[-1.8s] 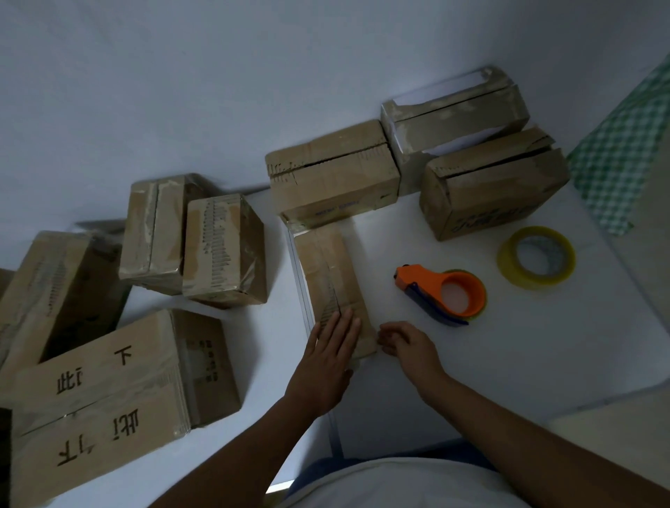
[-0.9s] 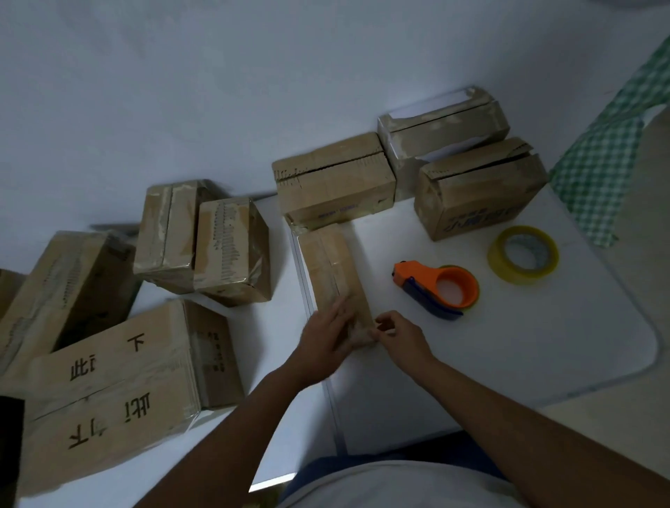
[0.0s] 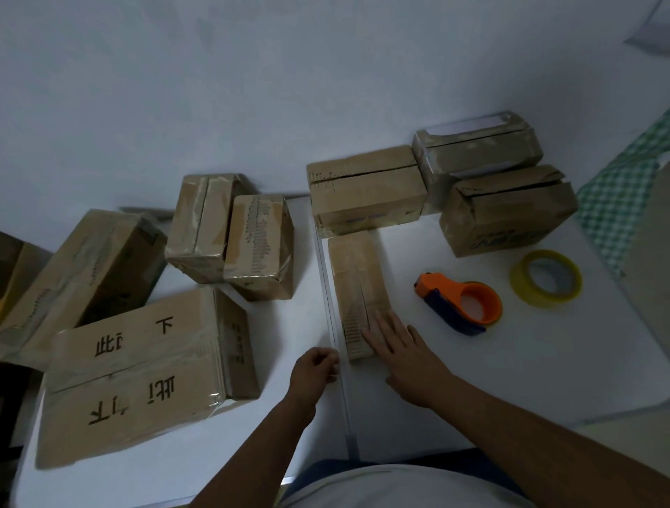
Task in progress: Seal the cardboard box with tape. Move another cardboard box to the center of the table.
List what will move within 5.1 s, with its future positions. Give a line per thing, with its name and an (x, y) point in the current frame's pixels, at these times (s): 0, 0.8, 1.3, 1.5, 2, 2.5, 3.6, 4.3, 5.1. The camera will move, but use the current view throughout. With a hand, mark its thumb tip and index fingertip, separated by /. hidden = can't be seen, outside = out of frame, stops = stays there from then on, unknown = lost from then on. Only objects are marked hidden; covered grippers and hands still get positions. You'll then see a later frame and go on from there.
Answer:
narrow flat cardboard box: (359, 293) (359, 293) (344, 297) (309, 315) (293, 318) (296, 324) stops
plain brown cardboard box: (366, 190) (366, 190) (366, 190) (366, 190) (366, 190) (366, 190) (359, 222) (361, 241) (394, 292)
orange and blue tape dispenser: (459, 302) (459, 302) (459, 302) (459, 302) (459, 302) (459, 302) (459, 302) (460, 296) (479, 260)
left hand: (333, 356)/(338, 356) (343, 332)/(337, 312) (347, 325)/(341, 312) (330, 318)/(315, 287) (314, 332)/(325, 290) (347, 234)/(339, 211) (347, 207)/(337, 188) (399, 258)/(375, 223) (425, 343)/(418, 282)
right hand: (386, 374)/(368, 323) (387, 376)/(368, 321) (356, 328)/(356, 304) (337, 343)/(339, 317) (423, 324)/(422, 307) (441, 238)/(439, 224) (431, 234)/(427, 230) (441, 283)/(446, 281) (507, 273)/(496, 264)

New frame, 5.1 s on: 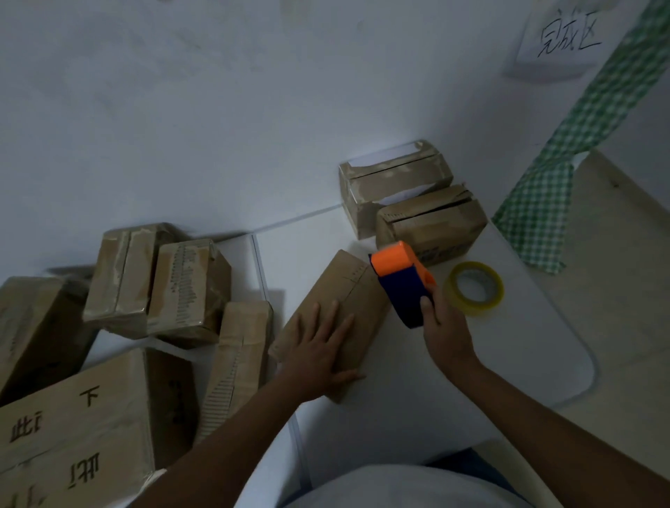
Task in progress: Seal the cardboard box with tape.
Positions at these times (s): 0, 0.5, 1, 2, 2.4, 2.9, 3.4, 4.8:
plain brown cardboard box: (333, 323) (360, 341) (360, 341) (358, 340) stops
orange and blue tape dispenser: (403, 283) (388, 313) (382, 328) (371, 321) (386, 330) (385, 330) (383, 331) (445, 333)
left hand: (361, 371)/(349, 312) (319, 381)/(362, 337) (317, 325)/(327, 318) (311, 311)/(315, 313) (270, 322)/(271, 325) (290, 326)/(294, 329) (282, 318)/(289, 319) (362, 321)/(335, 296)
right hand: (423, 295)/(415, 287) (392, 302)/(410, 324) (382, 317)/(400, 327) (367, 309)/(392, 318) (368, 315)/(404, 321) (365, 316)/(399, 318) (362, 316)/(396, 318) (428, 319)/(462, 324)

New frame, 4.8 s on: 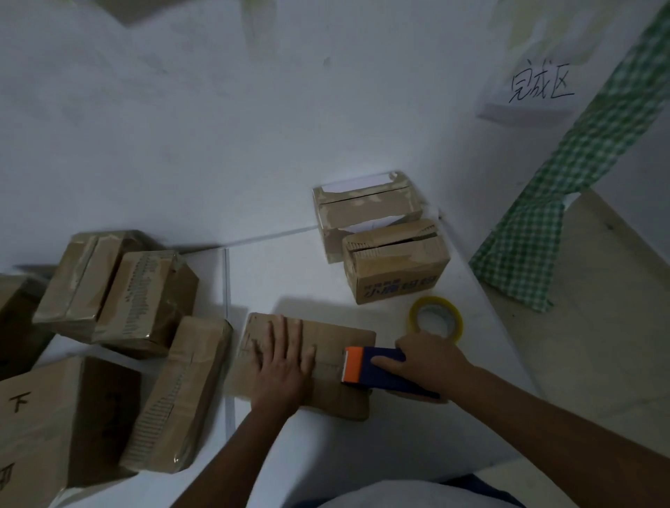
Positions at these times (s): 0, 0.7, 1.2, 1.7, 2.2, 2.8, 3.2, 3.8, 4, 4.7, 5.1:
plain brown cardboard box: (301, 364) (283, 346) (281, 345) (284, 345) (281, 344) (287, 330) (285, 329) (289, 328) (289, 330) (287, 324) (287, 324)
orange and blue tape dispenser: (387, 371) (361, 380) (379, 391) (402, 400) (385, 400) (402, 378) (400, 383) (396, 381) (401, 378) (382, 372) (383, 381)
left hand: (309, 349)/(288, 320) (295, 337)/(277, 302) (325, 354)/(311, 322) (326, 356)/(309, 320) (344, 364)/(323, 331) (300, 400)/(304, 343) (293, 405)/(293, 349) (280, 409)/(292, 351) (267, 401)/(298, 359) (336, 327)/(350, 344) (336, 343)/(341, 351)
right hand: (372, 354)/(407, 363) (351, 367)/(385, 381) (368, 376)/(397, 392) (392, 384)/(423, 401) (371, 379)/(397, 395) (397, 384)/(405, 374) (299, 398)/(289, 403) (391, 380)/(405, 376) (393, 396)/(403, 387) (406, 359)/(396, 361) (378, 354)/(391, 371)

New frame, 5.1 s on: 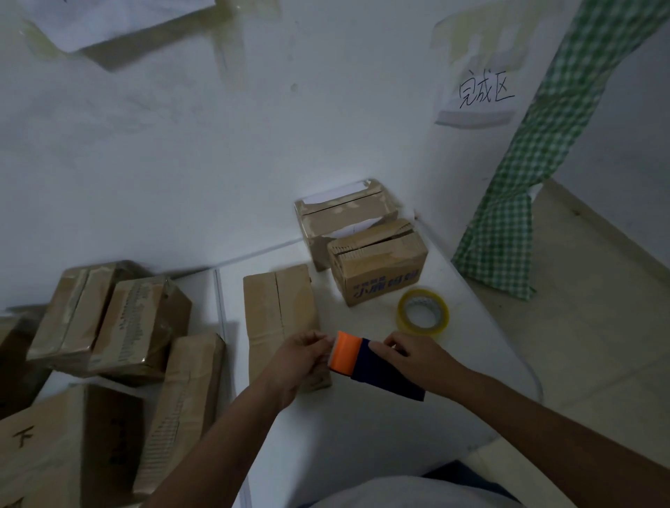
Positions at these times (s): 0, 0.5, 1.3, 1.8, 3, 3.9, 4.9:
orange and blue tape dispenser: (377, 364) (374, 364) (372, 357) (360, 369) (356, 380) (380, 381) (373, 379)
left hand: (331, 338)/(337, 346) (253, 361)/(261, 366) (228, 386)/(235, 390) (244, 377)/(233, 383) (288, 356)/(295, 319) (300, 363)/(302, 334) (311, 374)/(318, 367)
right hand: (371, 341)/(385, 358) (354, 349)/(384, 353) (349, 347)/(380, 344) (338, 359)/(373, 357) (337, 368)/(369, 369) (367, 372)/(395, 364) (353, 367)/(377, 365)

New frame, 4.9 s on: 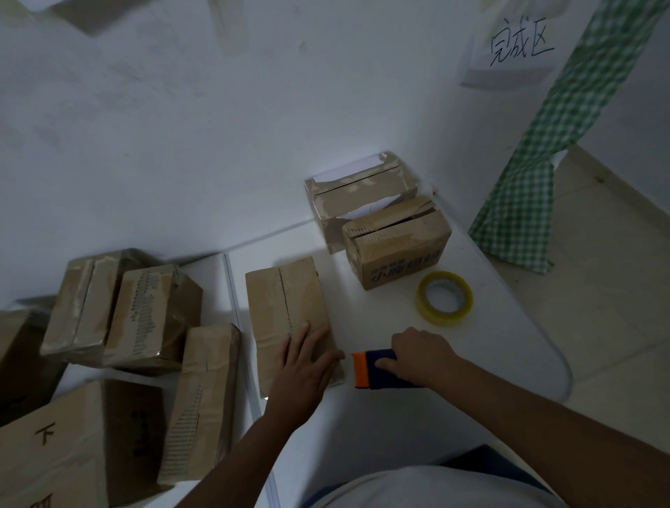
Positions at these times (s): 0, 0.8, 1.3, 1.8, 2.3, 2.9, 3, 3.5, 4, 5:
plain brown cardboard box: (292, 327) (298, 331) (298, 330) (299, 327) (299, 327) (297, 326) (298, 326) (298, 327) (297, 330) (320, 341)
orange and blue tape dispenser: (396, 369) (414, 355) stops
left hand: (331, 365)/(338, 357) (331, 375)/(339, 366) (319, 379)/(326, 349) (329, 394)/(327, 353) (338, 395)/(330, 350) (314, 398)/(321, 354) (313, 399)/(321, 354) (315, 406)/(322, 355) (293, 359)/(294, 326) (256, 408)/(260, 406)
right hand: (374, 358)/(399, 354) (361, 370)/(357, 371) (361, 373)/(360, 383) (362, 369)/(362, 378) (359, 370)/(360, 379) (344, 361)/(344, 364) (343, 359)/(342, 359) (347, 385)/(351, 385) (339, 386)/(347, 353) (279, 413)/(283, 360)

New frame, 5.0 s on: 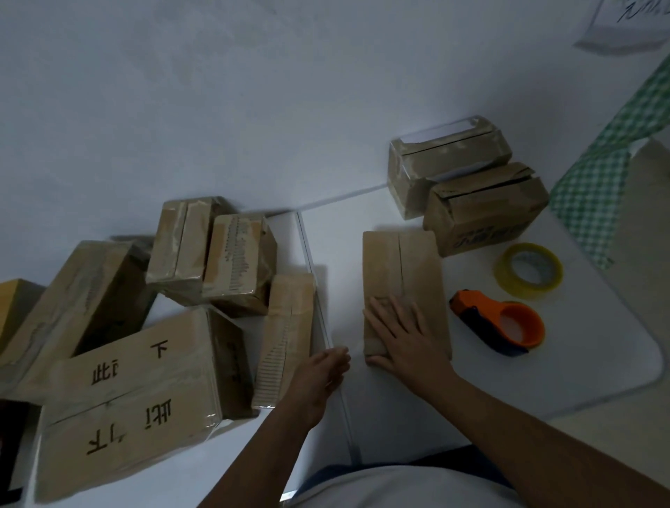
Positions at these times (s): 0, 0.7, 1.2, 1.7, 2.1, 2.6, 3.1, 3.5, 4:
plain brown cardboard box: (405, 296) (404, 294) (404, 295) (405, 295) (406, 296) (397, 302) (393, 295) (377, 283) (392, 293)
left hand: (346, 350)/(347, 350) (361, 338)/(366, 340) (352, 333)/(352, 328) (369, 355)/(371, 326) (369, 352)/(356, 312) (378, 311)/(349, 284) (411, 340)/(401, 283) (393, 331)/(388, 282) (408, 319)/(405, 294)
right hand: (368, 358)/(371, 310) (370, 357)/(372, 309) (371, 358)/(371, 309) (370, 358)/(372, 310) (370, 348)/(369, 301) (412, 333)/(422, 309) (442, 292)/(455, 269) (440, 290)/(445, 274) (461, 304)/(467, 294)

